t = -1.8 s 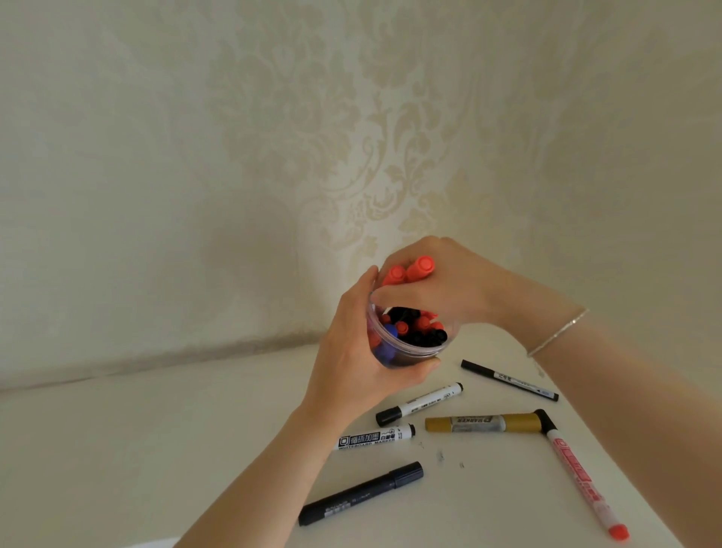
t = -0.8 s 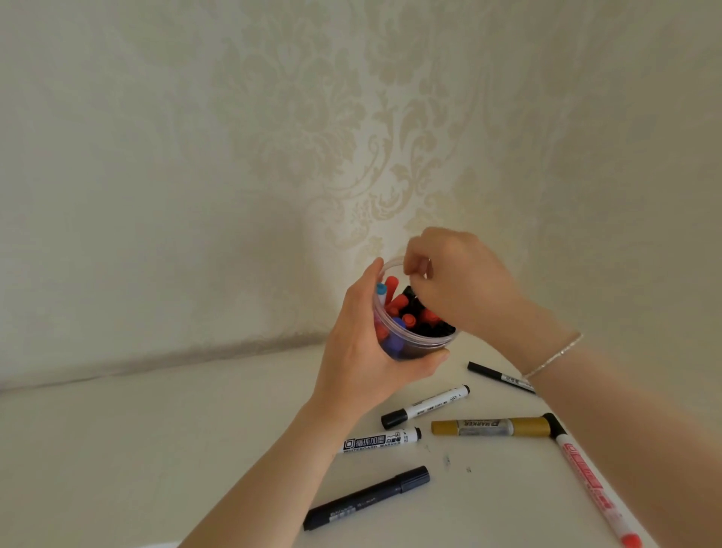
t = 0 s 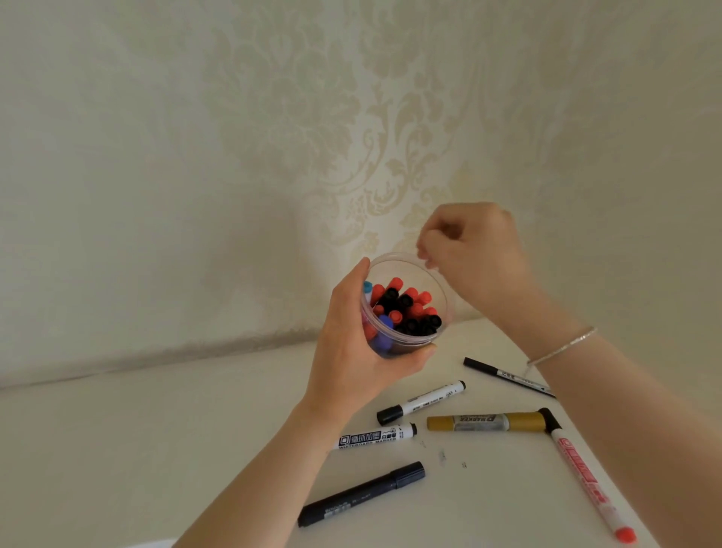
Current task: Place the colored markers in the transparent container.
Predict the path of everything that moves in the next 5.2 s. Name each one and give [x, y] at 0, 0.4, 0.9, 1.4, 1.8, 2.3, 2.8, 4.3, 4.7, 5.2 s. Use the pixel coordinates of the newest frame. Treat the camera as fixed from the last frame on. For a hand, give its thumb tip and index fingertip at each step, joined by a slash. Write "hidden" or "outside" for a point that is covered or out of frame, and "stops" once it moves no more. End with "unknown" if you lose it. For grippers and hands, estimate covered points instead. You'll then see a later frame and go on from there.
transparent plastic container: [403, 311] [389, 305] [363, 290] [357, 292] [336, 275] [355, 291] [353, 304] [365, 339] [361, 328] [363, 335]
slim white marker with black cap: [421, 402] [421, 402] [353, 406] [369, 349] [384, 293] [408, 205] [377, 294] hidden [349, 225] [343, 286]
white marker with black cap and bold print: [371, 437] [371, 437] [371, 437] [301, 435] [356, 342] [409, 156] [350, 203] [324, 261] [323, 288] hidden
left hand: [432, 351]/[373, 261] [416, 344]/[350, 262] [392, 324]/[320, 244] [385, 328]/[317, 245] [370, 307]/[289, 236] [383, 328]/[317, 250] [384, 340]/[320, 256] [399, 357]/[342, 269] [393, 351]/[333, 265] [394, 358]/[334, 266]
right hand: [439, 233]/[419, 245] [437, 408]/[397, 372] [342, 411]/[323, 406] [327, 437]/[318, 418] [370, 342]/[361, 341] [399, 126]/[410, 146] [335, 194]/[366, 205] [331, 256]/[340, 243] [357, 227]/[358, 225] [344, 298]/[338, 284]

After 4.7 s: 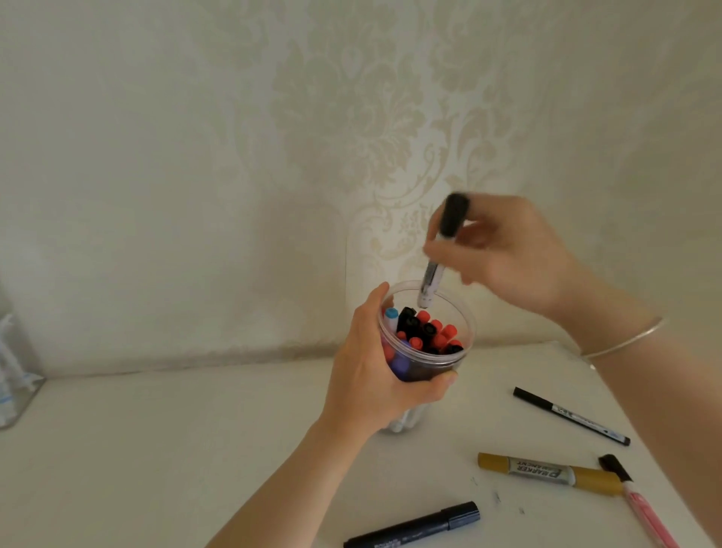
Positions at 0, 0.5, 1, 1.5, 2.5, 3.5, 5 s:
transparent plastic container: [421, 353] [423, 360] [424, 355] [445, 365] [565, 373] [565, 371] [507, 345]
slim white marker with black cap: [441, 251] [418, 311] hidden hidden hidden hidden hidden
gold marker: [548, 473] [548, 473] [548, 473] [548, 473] [548, 473] [548, 473] [573, 294]
red-and-white marker with black cap: [648, 516] [648, 516] [648, 516] [648, 516] outside [572, 500] hidden
left hand: [455, 380]/[392, 283] [457, 388]/[395, 284] [460, 382]/[397, 284] [481, 391]/[419, 293] [602, 428]/[526, 306] [592, 423]/[528, 303] [537, 394]/[478, 284]
right hand: [429, 247]/[431, 246] [404, 319]/[397, 304] [411, 308]/[398, 315] [450, 313]/[411, 302] [645, 507]/[649, 500] [588, 506]/[567, 444] [629, 271]/[584, 275]

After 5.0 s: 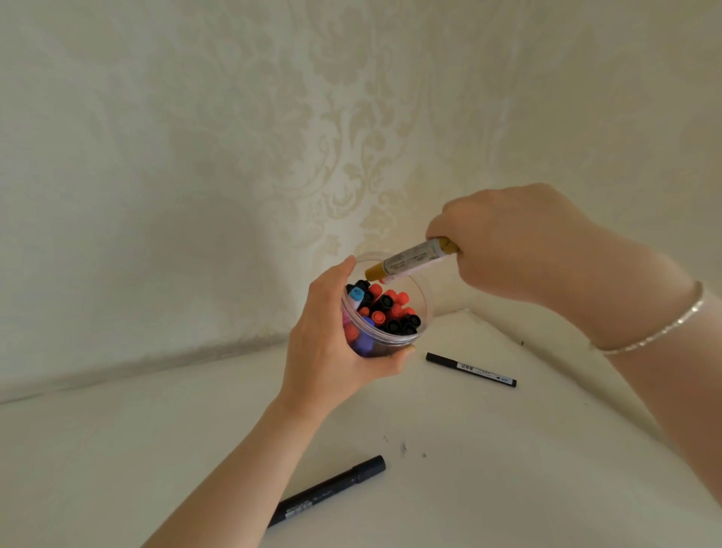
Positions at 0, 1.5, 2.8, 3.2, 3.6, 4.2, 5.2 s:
transparent plastic container: [385, 311] [402, 314] [391, 319] [397, 319] [373, 307] [347, 299] [340, 297]
gold marker: [415, 258] [400, 275] [384, 285] [394, 287] [367, 276] [337, 268] [329, 265]
thin black pen with white label: [472, 371] [472, 371] [472, 371] [445, 338] [441, 218] [379, 237] [357, 261]
left hand: [413, 349]/[356, 260] [426, 345]/[378, 256] [415, 357]/[367, 279] [422, 359]/[377, 278] [402, 344]/[350, 270] [378, 334]/[324, 262] [371, 329]/[318, 262]
right hand: [463, 235]/[437, 242] [381, 241]/[371, 254] [457, 348]/[449, 333] [450, 341]/[434, 323] [439, 214]/[459, 148] [387, 234]/[397, 182] [357, 265]/[360, 263]

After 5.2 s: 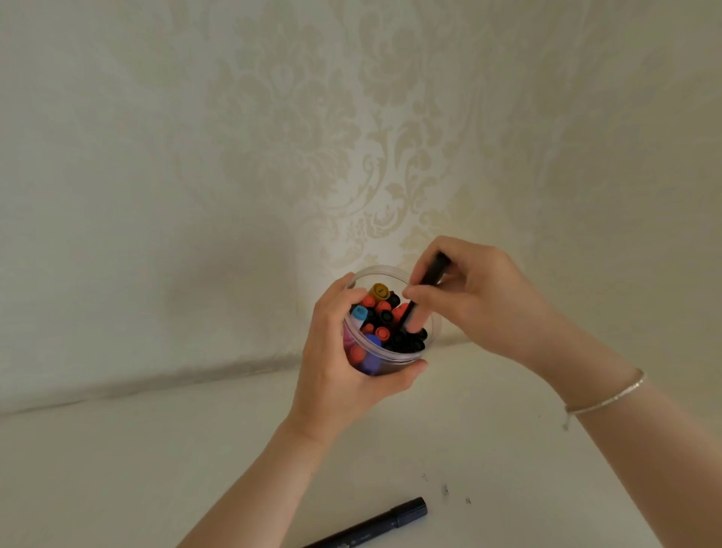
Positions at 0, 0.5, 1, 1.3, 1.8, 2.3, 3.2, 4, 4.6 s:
transparent plastic container: [387, 325] [398, 315] [403, 326] [390, 346] [369, 403] [343, 406] [322, 390] [340, 389] [334, 386]
gold marker: [379, 293] [382, 281] [391, 290] [382, 312] [362, 364] [334, 367] [321, 347] [337, 348] [328, 349]
thick black marker: [362, 532] [362, 532] [362, 532] [362, 532] [362, 532] [362, 532] [323, 323] [334, 327] [353, 323]
left hand: [418, 362]/[366, 289] [426, 353]/[375, 276] [433, 365]/[389, 290] [421, 389]/[377, 311] [400, 458]/[357, 375] [374, 460]/[320, 384] [353, 433]/[288, 323] [370, 433]/[309, 322] [364, 435]/[302, 325]
right hand: [408, 294]/[412, 293] [403, 298]/[414, 287] [419, 321]/[415, 324] [411, 330]/[412, 331] [398, 391]/[397, 399] [407, 542]/[381, 509] [325, 297]/[337, 314] [335, 305]/[345, 326] [350, 303]/[367, 321]

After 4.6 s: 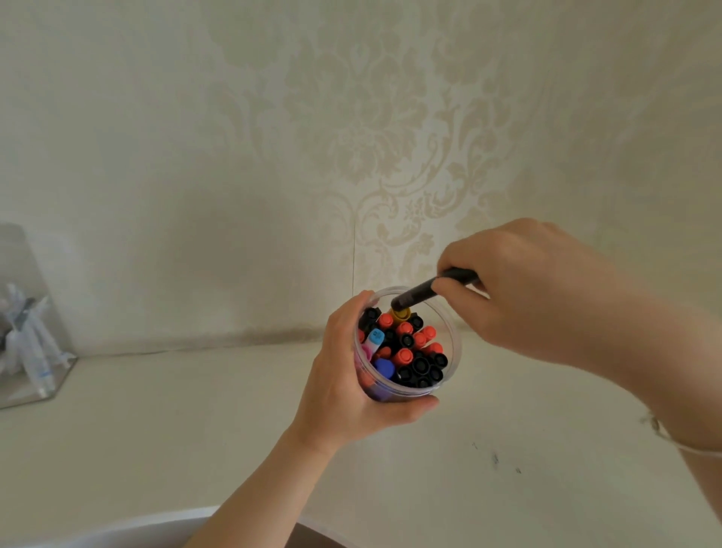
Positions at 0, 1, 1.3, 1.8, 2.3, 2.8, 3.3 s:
transparent plastic container: [405, 348] [435, 360] [441, 359] [432, 350] [425, 348] [453, 333] [441, 309]
gold marker: [400, 314] hidden hidden hidden hidden [456, 282] [442, 267]
thick black marker: [434, 287] [421, 312] [417, 316] hidden hidden hidden hidden
left hand: [433, 394]/[376, 290] [457, 405]/[411, 281] [460, 403]/[417, 287] [457, 393]/[411, 283] [452, 391]/[408, 279] [488, 327]/[431, 256] [468, 291]/[416, 248]
right hand: [438, 266]/[447, 287] [407, 314]/[399, 337] [426, 306]/[406, 332] [397, 306]/[408, 327] [408, 308]/[405, 313] [479, 254]/[446, 276] [479, 257]/[442, 268]

